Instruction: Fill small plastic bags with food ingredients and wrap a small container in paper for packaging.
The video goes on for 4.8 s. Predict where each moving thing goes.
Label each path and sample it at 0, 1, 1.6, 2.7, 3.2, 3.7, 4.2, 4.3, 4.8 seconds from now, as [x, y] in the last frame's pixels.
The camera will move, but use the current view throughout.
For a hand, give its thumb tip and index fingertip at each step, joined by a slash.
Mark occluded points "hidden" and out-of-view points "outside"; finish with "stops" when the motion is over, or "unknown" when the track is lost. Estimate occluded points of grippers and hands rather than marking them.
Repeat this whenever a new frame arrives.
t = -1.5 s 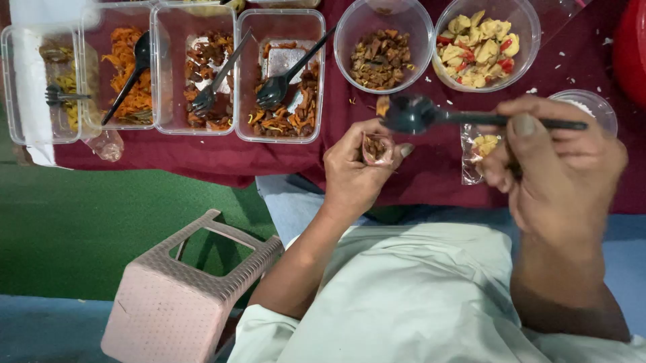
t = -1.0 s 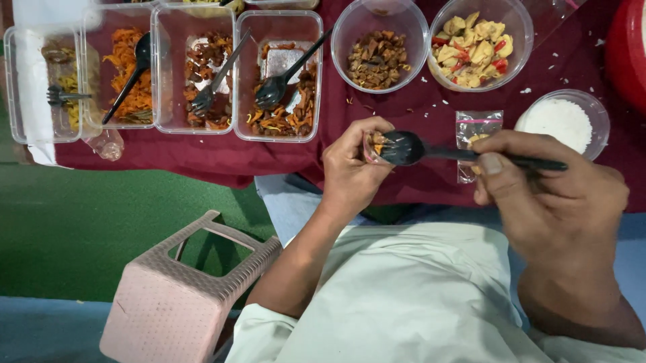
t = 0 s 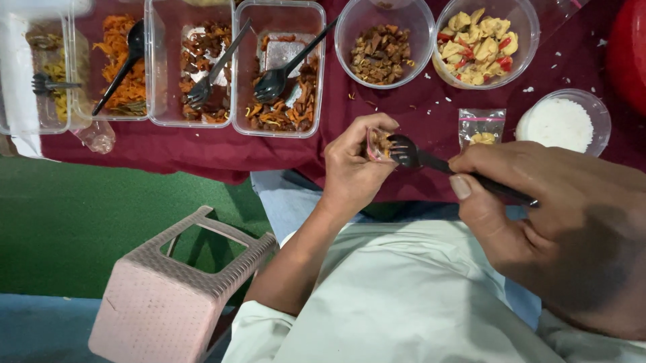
black plastic spork: [457, 171] [450, 176] [447, 177] [419, 207] [473, 161] [423, 43] [432, 44] stops
left hand: [394, 152]/[394, 128] [398, 150]/[394, 129] [401, 149]/[395, 129] [414, 147]/[396, 130] [405, 147]/[396, 131] [413, 144]/[395, 128] [408, 140]/[389, 126] [408, 139]/[390, 124] [390, 148]/[387, 123]
right hand: [468, 174]/[455, 159] [463, 195]/[451, 169] [459, 198]/[444, 174] [460, 242]/[433, 238] [528, 199]/[509, 175] [443, 38]/[454, 6] [478, 102]/[484, 82] [413, 166]/[423, 139] [398, 152]/[397, 146]

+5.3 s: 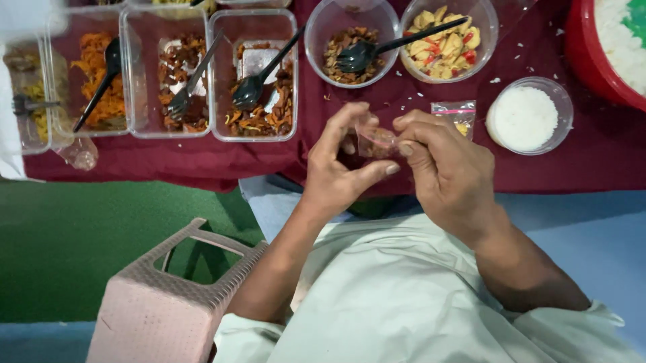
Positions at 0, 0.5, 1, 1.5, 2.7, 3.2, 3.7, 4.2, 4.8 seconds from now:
small zip bag of brown food: [376, 141] [385, 147] [382, 148] [395, 136] [401, 134] stops
left hand: [395, 165]/[364, 108] [372, 137]/[379, 129] [371, 134]/[381, 129] [399, 156]/[379, 124] [391, 159]/[388, 142] [395, 166]/[391, 152] [384, 176]/[380, 162] [370, 171]/[368, 161] [377, 166]/[369, 156]
right hand: [406, 139]/[402, 140] [413, 134]/[407, 142] [401, 148]/[403, 143] [415, 134]/[413, 125] [429, 144]/[424, 136] [427, 177]/[425, 165] [444, 200]/[453, 210] [428, 187]/[439, 202] [423, 204]/[428, 215]

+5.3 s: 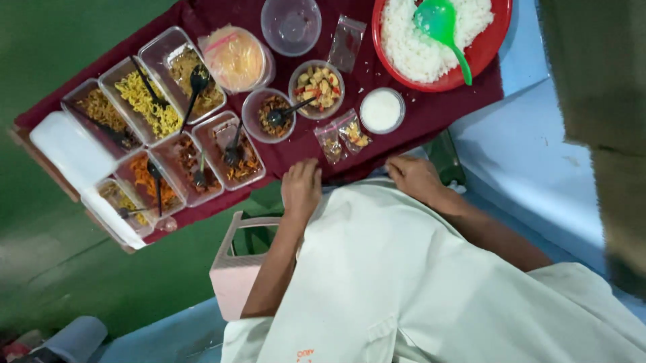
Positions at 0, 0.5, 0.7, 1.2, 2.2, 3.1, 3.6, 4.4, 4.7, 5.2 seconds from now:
small zip bag of brown food: [330, 142] [330, 142] [328, 141] [327, 139] [339, 136] [335, 135] [334, 149] [325, 149] [328, 150] [325, 159]
small zip bag of yellow and red food: [351, 132] [351, 132] [345, 133] [345, 128] [343, 129] [339, 129] [339, 143] [332, 145] [334, 144] [329, 150]
left hand: [319, 170]/[316, 161] [324, 151]/[308, 139] [326, 147]/[306, 137] [318, 143]/[312, 140] [333, 142]/[327, 137] [333, 138]/[323, 130] [331, 142]/[330, 136] [323, 141]/[324, 138] [324, 141]/[323, 138] [332, 140]/[336, 144]
right hand: [386, 169]/[383, 163] [357, 161]/[365, 135] [353, 158]/[355, 138] [336, 141]/[336, 130] [351, 149]/[361, 132] [340, 136]/[342, 132] [338, 142]/[336, 134] [337, 154]/[339, 147] [332, 156]/[329, 146] [329, 159]/[328, 159]

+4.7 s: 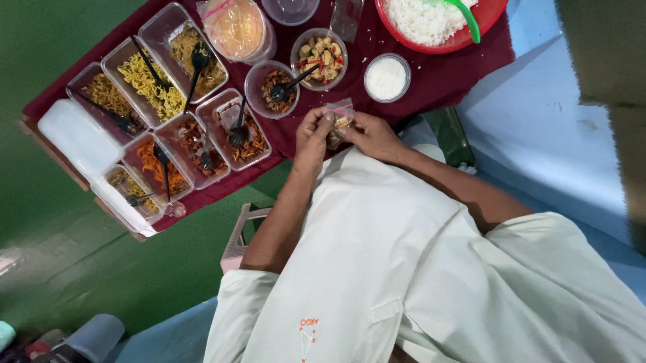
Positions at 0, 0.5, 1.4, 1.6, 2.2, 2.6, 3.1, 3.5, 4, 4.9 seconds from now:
small zip bag of brown food: [335, 123] [332, 131] [350, 114] [348, 115] [352, 117] [350, 126] [405, 125] [576, 120] outside outside
small zip bag of yellow and red food: [341, 116] [336, 122] [352, 106] [350, 106] [357, 109] [359, 123] [414, 125] [585, 125] outside outside
small clear cup of white rice: [388, 78] [388, 78] [374, 90] [371, 90] [389, 98] [415, 118] [563, 131] outside outside outside
left hand: [331, 113]/[330, 111] [339, 111]/[343, 115] [356, 91]/[359, 95] [353, 89]/[356, 96] [357, 95]/[360, 96] [349, 106]/[353, 113] [404, 108]/[399, 120] [563, 109]/[545, 129] outside outside
right hand: [340, 128]/[336, 118] [336, 131]/[335, 131] [393, 71]/[393, 74] [389, 67]/[389, 72] [405, 69]/[389, 75] [438, 87]/[415, 90] [608, 114]/[561, 90] outside outside outside

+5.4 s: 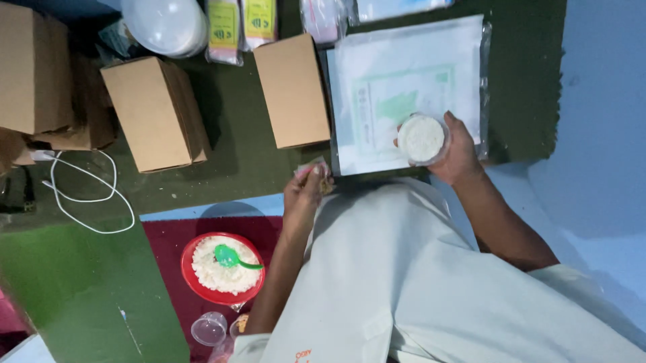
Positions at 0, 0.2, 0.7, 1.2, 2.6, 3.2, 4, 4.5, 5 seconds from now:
small zip bag of brown food: [316, 176] [316, 174] [344, 168] [445, 133] [504, 109] stops
small zip bag of yellow and red food: [322, 176] [321, 174] [349, 170] [448, 135] [507, 107] stops
small clear cup of white rice: [423, 139] [422, 138] [422, 147] [539, 151] [537, 177] [448, 131] [453, 126] [438, 109] [404, 103]
left hand: [319, 167]/[323, 166] [321, 164]/[325, 163] [352, 156]/[357, 160] [454, 121]/[435, 134] [479, 97]/[491, 82] [388, 154]/[386, 140] [372, 173]/[363, 152] [365, 164]/[362, 147] [361, 161]/[356, 148]
right hand: [447, 111]/[413, 111] [447, 111]/[409, 111] [450, 123]/[415, 115] [595, 144]/[537, 122] [587, 167]/[539, 141] [485, 112]/[454, 102] [490, 109]/[456, 101] [475, 97]/[451, 86] [383, 109]/[390, 87]

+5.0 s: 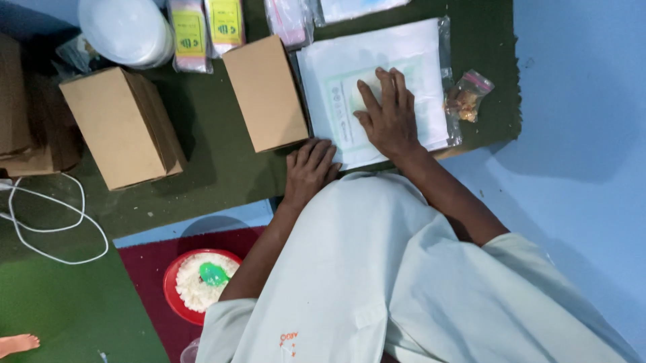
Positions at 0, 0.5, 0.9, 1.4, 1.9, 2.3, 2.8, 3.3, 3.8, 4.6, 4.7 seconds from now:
left hand: [341, 159]/[335, 147] [339, 159]/[335, 146] [336, 159]/[337, 148] [380, 131]/[355, 81] [381, 116]/[363, 75] [380, 111]/[362, 78] [385, 113]/[362, 75] [381, 114]/[362, 76] [376, 111]/[362, 77] [380, 112]/[363, 76] [381, 114]/[363, 77]
right hand: [357, 106]/[360, 84] [366, 104]/[372, 77] [366, 110]/[371, 82] [386, 93]/[390, 67] [383, 93]/[392, 66] [379, 101]/[381, 77] [391, 85]/[395, 66] [384, 103]/[390, 87] [375, 101]/[376, 87] [379, 91]/[386, 66] [379, 89]/[392, 60]

